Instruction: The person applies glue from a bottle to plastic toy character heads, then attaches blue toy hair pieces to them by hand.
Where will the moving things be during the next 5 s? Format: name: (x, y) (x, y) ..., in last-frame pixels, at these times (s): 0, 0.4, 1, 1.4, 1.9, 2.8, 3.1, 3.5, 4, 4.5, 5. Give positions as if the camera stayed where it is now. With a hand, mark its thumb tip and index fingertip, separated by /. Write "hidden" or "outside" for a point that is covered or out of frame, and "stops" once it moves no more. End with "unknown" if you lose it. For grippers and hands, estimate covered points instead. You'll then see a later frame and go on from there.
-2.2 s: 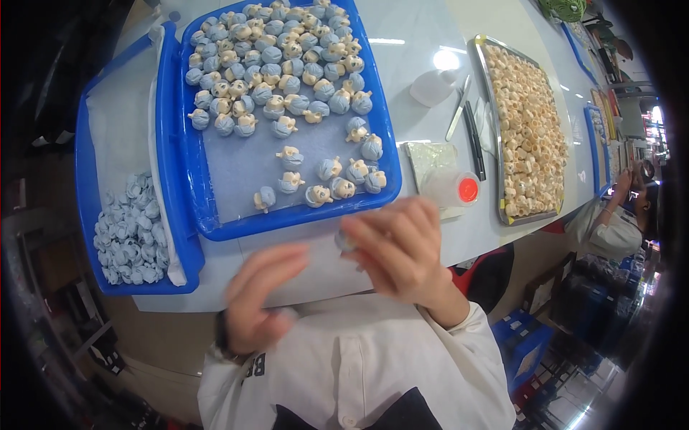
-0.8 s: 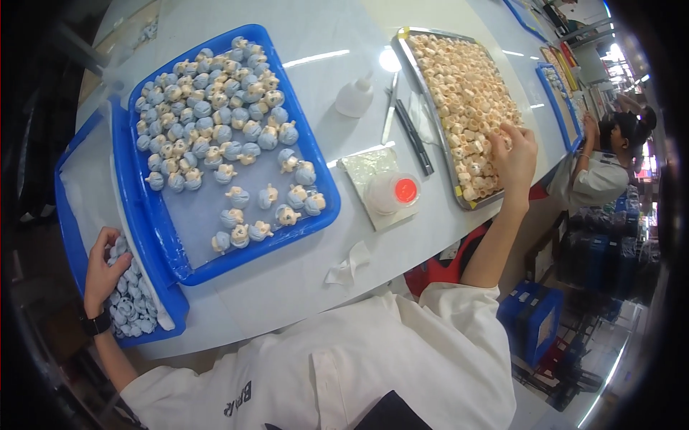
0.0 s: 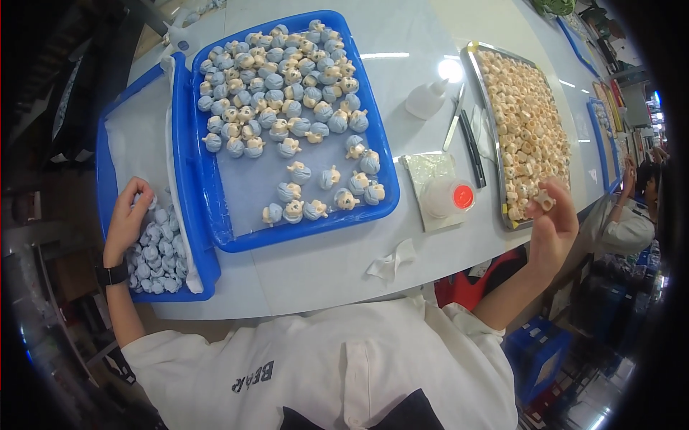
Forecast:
handful of blue hair pieces: (144, 202) (107, 203) (317, 285) (330, 278) (324, 279) (336, 284) (330, 286) (327, 285) (334, 290) (319, 287) (322, 298)
beige toy head: (545, 201) (477, 244) (415, 297) (365, 331) (369, 311) (375, 274) (369, 273) (446, 250) (471, 200) (473, 212) (372, 280)
left hand: (150, 193)/(148, 199) (93, 176)/(103, 179) (306, 234)/(324, 256) (323, 239)/(338, 257) (334, 259)/(341, 251) (366, 297)/(360, 262) (360, 298)/(354, 264) (346, 287)/(354, 264) (339, 267)/(364, 261) (353, 292)/(357, 260) (359, 294)/(357, 264)
right hand: (538, 213)/(546, 188) (472, 257)/(461, 233) (335, 347)/(335, 332) (364, 342)/(357, 321) (356, 309)/(340, 284) (385, 287)/(373, 265) (381, 289)/(368, 268) (443, 259)/(451, 233) (476, 209)/(479, 191) (464, 225)/(479, 211) (379, 292)/(380, 270)

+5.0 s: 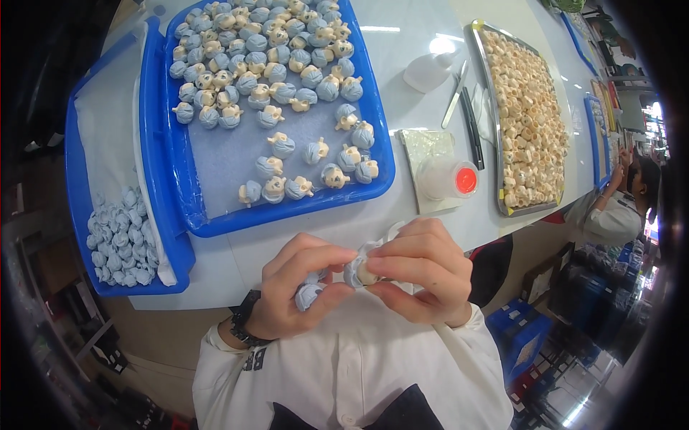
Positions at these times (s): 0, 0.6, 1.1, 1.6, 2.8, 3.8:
handful of blue hair pieces: (309, 291) (306, 273) (293, 292) (303, 288) (311, 295) (309, 281)
beige toy head: (367, 273) (358, 265) (331, 195) (327, 180) stops
blue hair piece: (354, 272) (348, 265) (325, 197) (323, 187) stops
beige toy head: hidden hidden hidden hidden (485, 216) (476, 190)
blue hair piece: hidden hidden (290, 279) (315, 259) (337, 268) (337, 255)
left hand: (351, 286)/(350, 253) (336, 271)/(349, 250) (267, 269)/(305, 293) (275, 245)/(327, 255) (320, 259)/(351, 248) (318, 261)/(344, 236)
right hand: (373, 283)/(377, 262) (345, 283)/(358, 242) (331, 215)/(330, 184) (487, 187)/(508, 156) (474, 225)/(489, 199) (472, 198)/(488, 183)

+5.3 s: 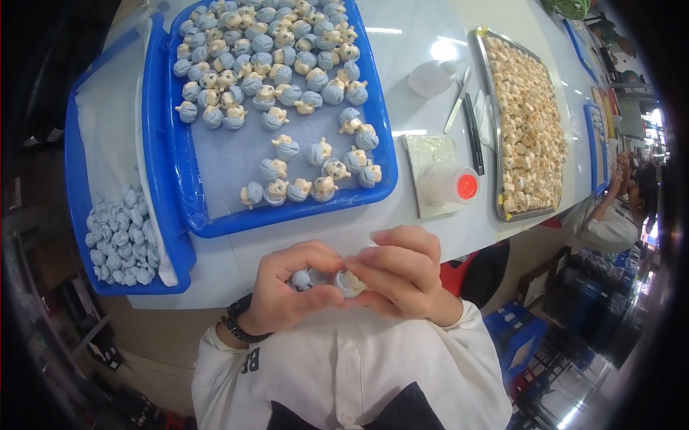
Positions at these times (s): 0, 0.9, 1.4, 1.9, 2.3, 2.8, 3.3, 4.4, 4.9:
handful of blue hair pieces: (307, 279) (289, 281) (308, 278) (324, 280) (333, 275) (317, 275) hidden (310, 281) (304, 279)
beige toy head: (354, 281) (305, 173) stops
blue hair piece: (343, 283) (311, 181) stops
beige toy head: hidden hidden (531, 159) (378, 256) (365, 281) (360, 272) (364, 277) (472, 189) (477, 198)
blue hair piece: hidden hidden hidden hidden (339, 266) (340, 267) (350, 275) (324, 260) (339, 263)
left hand: (338, 300)/(342, 271) (259, 255)/(311, 259) (274, 239)/(346, 273) (302, 241)/(349, 280) (310, 257)/(359, 274) (332, 281)/(347, 247) (340, 282)/(355, 266) (300, 262)/(336, 253) (321, 274)/(347, 253)
right hand: (343, 294)/(356, 259) (522, 158)/(525, 144) (530, 162)/(535, 156) (376, 286)/(374, 255) (367, 293)/(374, 275) (368, 280)/(367, 265) (365, 284)/(366, 271) (473, 200)/(480, 185) (466, 210)/(485, 203)

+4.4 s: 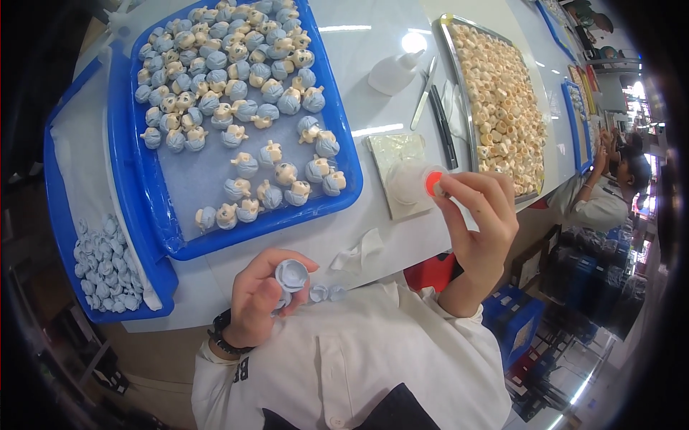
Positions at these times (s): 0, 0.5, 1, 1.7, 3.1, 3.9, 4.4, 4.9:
handful of blue hair pieces: (282, 297) (276, 294) (272, 294) (267, 295) (314, 281) (301, 293) (294, 295) (278, 286)
beige toy head: (440, 188) (447, 197) (334, 290) hidden (289, 190) stops
blue hair piece: (292, 275) (306, 278) (323, 287) (324, 269) (283, 197) stops
beige toy head: hidden hidden hidden hidden (520, 167) (361, 285) (407, 255) (446, 227)
blue hair piece: hidden hidden hidden hidden hidden (327, 288) (312, 286) (285, 264)
left hand: (267, 280)/(307, 265) (289, 291)/(318, 264) (316, 292)/(329, 272) (285, 289)/(299, 283) (325, 300)/(330, 284) (319, 309)/(336, 271) (294, 287)/(320, 264) (264, 252)/(300, 238)
right hand: (444, 198)/(450, 183) (439, 208)/(458, 200) (343, 301)/(345, 288) (331, 278)/(330, 251) (509, 155)/(520, 147) (361, 299)/(347, 268) (337, 297)/(317, 284) (434, 238)/(451, 219)

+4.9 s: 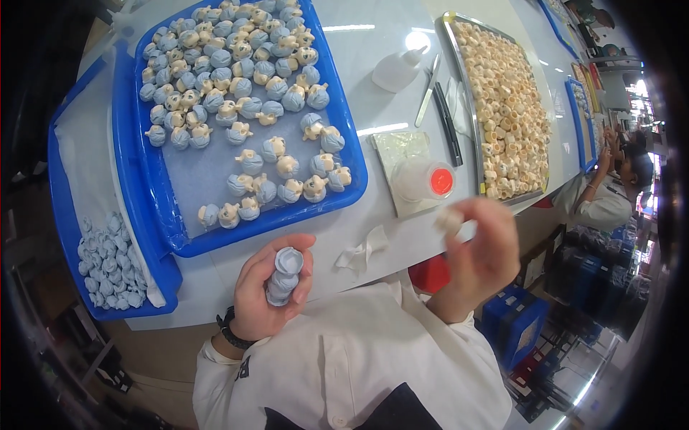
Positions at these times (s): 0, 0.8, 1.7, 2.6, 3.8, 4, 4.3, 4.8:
handful of blue hair pieces: (281, 283) (288, 283) (288, 286) (290, 291) (217, 297) (228, 285) (254, 295) (278, 282)
beige toy head: (449, 221) (447, 186) (428, 243) (339, 282) hidden hidden (286, 198) (286, 198)
blue hair piece: (289, 260) (302, 264) (325, 279) (329, 283) hidden hidden (277, 199) (277, 199)
left hand: (268, 249)/(304, 235) (283, 270)/(307, 238) (316, 295)/(321, 259) (324, 302)/(326, 268) (214, 300)/(217, 278) (231, 289)/(230, 263) (260, 304)/(252, 266) (299, 290)/(302, 247)
right hand: (437, 233)/(453, 213) (451, 194)/(453, 179) (423, 243)/(442, 234) (351, 287)/(342, 276) (280, 230)/(271, 204) (284, 236)/(274, 209) (507, 143)/(516, 129) (538, 177)/(552, 156)

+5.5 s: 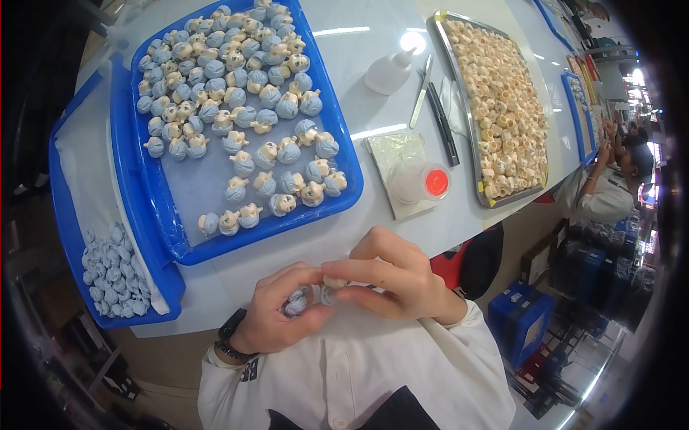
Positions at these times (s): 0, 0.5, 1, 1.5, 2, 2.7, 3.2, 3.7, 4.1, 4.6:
handful of blue hair pieces: (295, 302) (299, 307) (299, 308) (297, 305) (286, 300) (287, 301) (287, 302) (288, 296) (291, 288) (285, 295)
beige toy head: (336, 279) (339, 280) (448, 184) (443, 185) (398, 278) (342, 295) (344, 297) (336, 293) (337, 278) (331, 283)
blue hair piece: (327, 293) (334, 299) (336, 299) (335, 295) (333, 292) (332, 294) (332, 296) (327, 292) (328, 278) (322, 284)
left hand: (327, 311)/(329, 277) (331, 317)/(335, 283) (326, 318)/(340, 283) (325, 313)/(340, 279) (325, 307)/(319, 276) (330, 312)/(326, 281) (331, 314)/(328, 283) (328, 310)/(326, 279) (326, 293)/(325, 272) (322, 298)/(318, 278)
right hand: (340, 292)/(330, 265) (348, 292)/(344, 270) (449, 192)/(459, 174) (444, 193)/(453, 180) (399, 273)/(426, 253) (345, 309)/(349, 289) (344, 317)/(348, 291) (342, 317)/(345, 283) (337, 285)/(341, 263) (331, 289)/(334, 269)

